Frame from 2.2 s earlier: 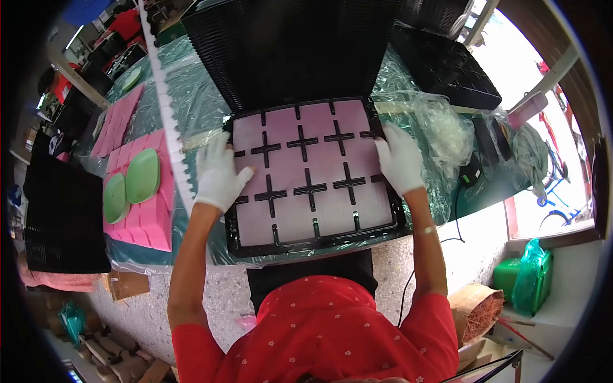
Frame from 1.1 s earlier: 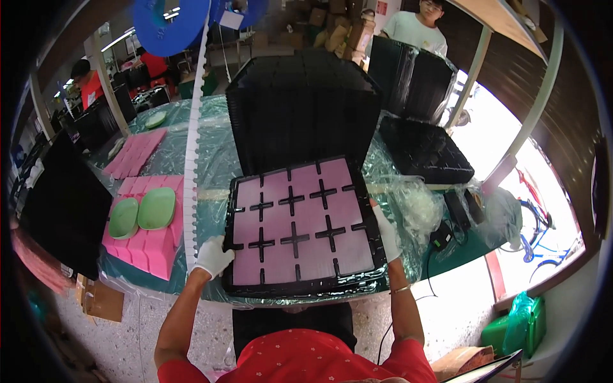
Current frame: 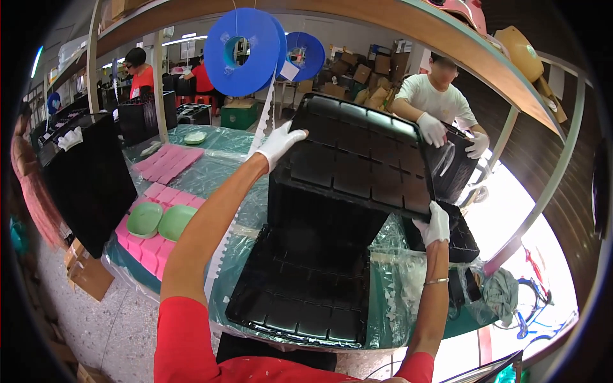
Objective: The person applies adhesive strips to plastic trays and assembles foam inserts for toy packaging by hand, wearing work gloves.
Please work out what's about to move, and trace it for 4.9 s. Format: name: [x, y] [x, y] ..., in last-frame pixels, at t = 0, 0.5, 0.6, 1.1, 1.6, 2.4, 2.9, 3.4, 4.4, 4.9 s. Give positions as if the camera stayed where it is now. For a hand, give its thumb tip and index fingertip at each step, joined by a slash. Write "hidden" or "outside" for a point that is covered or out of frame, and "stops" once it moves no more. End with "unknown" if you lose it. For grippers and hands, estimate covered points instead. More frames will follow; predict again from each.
black plastic tray with pink foam inserts: [354, 153] [344, 140] [344, 138] [343, 142] [332, 153] stops
long white strip of adhesive tabs: [223, 244] [223, 244] [223, 244] [223, 244] [223, 244] [255, 270] [250, 263] [254, 271] [270, 263] [273, 267]
left hand: [305, 133]/[294, 125] [291, 143]/[284, 132] [293, 155]/[287, 135] [287, 152]/[287, 138] [243, 210]/[231, 184] [253, 275]/[257, 273] [252, 273]/[252, 273] [258, 285]/[260, 283] [272, 273]/[275, 269] [276, 276]/[278, 276]
right hand: [431, 200]/[425, 199] [412, 164]/[410, 163] [410, 167]/[406, 169] [412, 167]/[410, 166] [331, 204]/[327, 198] [261, 304]/[262, 299] [266, 308]/[268, 308] [358, 260]/[361, 261] [295, 293]/[299, 289] [283, 296]/[286, 295]

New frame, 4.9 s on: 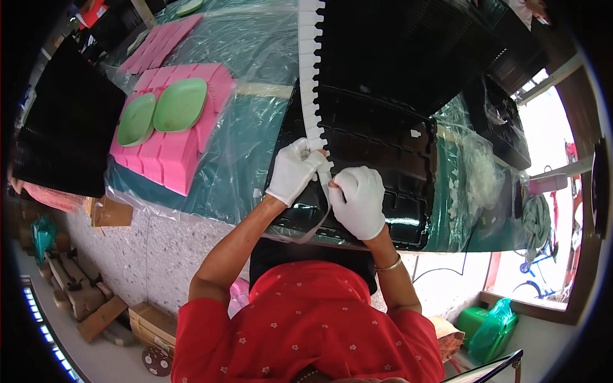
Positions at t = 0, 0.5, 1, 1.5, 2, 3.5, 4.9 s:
long white strip of adhesive tabs: [315, 139] [282, 152] [282, 150] [274, 136] [248, 122] [271, 124] [324, 122]
left hand: [321, 153]/[323, 151] [280, 172]/[282, 174] [276, 174]/[278, 177] [270, 156]/[277, 153] [257, 150]/[262, 143] [277, 137]/[282, 134] [323, 140]/[329, 134]
right hand: [333, 183]/[339, 183] [328, 103]/[329, 103] [321, 104]/[323, 104] [332, 113]/[328, 107] [300, 104]/[306, 105] [335, 118]/[337, 114] [337, 169]/[340, 157]

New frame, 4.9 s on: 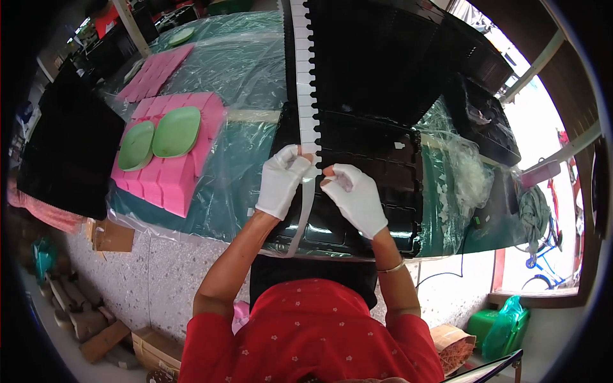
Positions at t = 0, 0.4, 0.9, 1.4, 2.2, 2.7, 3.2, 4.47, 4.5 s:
long white strip of adhesive tabs: [308, 142] [302, 147] [284, 138] [262, 128] [288, 86] [289, 106] [293, 105] stops
left hand: [307, 159]/[313, 152] [301, 164]/[306, 158] [287, 151]/[287, 148] [285, 153]/[283, 134] [298, 142]/[299, 123] [292, 120]/[289, 116] [291, 124]/[287, 121] [298, 123]/[286, 112] [296, 123]/[286, 112]
right hand: [322, 184]/[325, 173] [317, 180]/[320, 176] [311, 189]/[317, 161] [297, 187]/[307, 154] [326, 138]/[317, 144] [320, 131]/[319, 122] [322, 134]/[313, 123] [323, 144]/[315, 142] [323, 144]/[315, 141]

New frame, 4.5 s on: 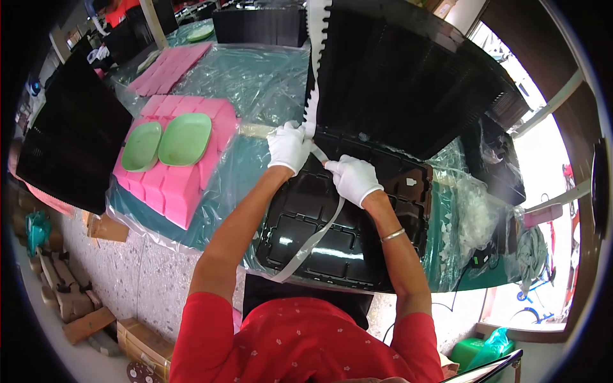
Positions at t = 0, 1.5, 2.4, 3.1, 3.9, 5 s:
long white strip of adhesive tabs: [310, 122] [250, 225] [275, 237] [359, 218] [357, 230] [342, 174]
small white adhesive tab: hidden [316, 234] hidden hidden hidden [292, 240]
small white adhesive tab: hidden hidden hidden [353, 246] [399, 265] [399, 262]
left hand: [311, 144]/[301, 131] [268, 245]/[264, 243] [279, 248]/[279, 245] [351, 236]/[350, 219] [341, 239]/[342, 234] [302, 192]/[306, 171]
right hand: [336, 171]/[328, 167] [320, 240]/[324, 239] [297, 258]/[299, 246] [352, 256]/[356, 253] [406, 269]/[412, 266] [411, 272]/[416, 263]

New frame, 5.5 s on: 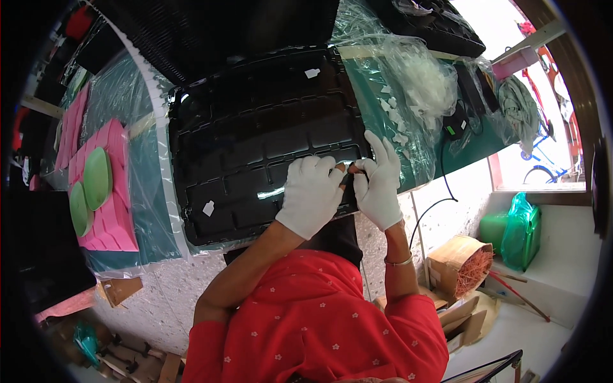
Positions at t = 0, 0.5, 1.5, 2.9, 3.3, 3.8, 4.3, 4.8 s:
left hand: [339, 188]/[343, 169] [338, 179]/[339, 170] [335, 184]/[340, 169] [339, 219]/[331, 192] [342, 219]/[334, 190] [349, 213]/[340, 184] [349, 214]/[342, 187] [342, 218]/[328, 195]
right hand: [361, 174]/[359, 165] [362, 176]/[360, 165] [360, 172]/[353, 166] [349, 173]/[351, 172] [350, 174]/[351, 172] [358, 168]/[356, 162] [359, 168]/[355, 162] [348, 171]/[348, 170]

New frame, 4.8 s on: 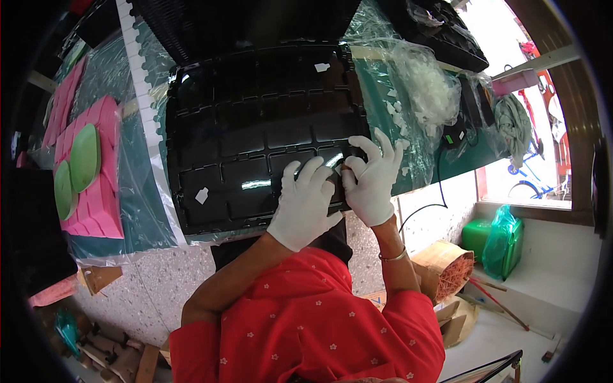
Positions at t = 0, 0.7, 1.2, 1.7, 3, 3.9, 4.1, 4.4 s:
left hand: [340, 214]/[327, 189] [320, 145]/[315, 126] [318, 93]/[316, 76] [319, 101]/[319, 86] [194, 212]/[189, 194] [208, 196]/[205, 185] [206, 201]/[203, 192] [221, 220]/[213, 206]
right hand: [350, 167]/[350, 166] [359, 90]/[357, 80] [329, 66]/[325, 63] [328, 65]/[327, 66] [253, 171]/[242, 166] [230, 182]/[223, 176] [225, 184]/[219, 179] [223, 183]/[219, 179]

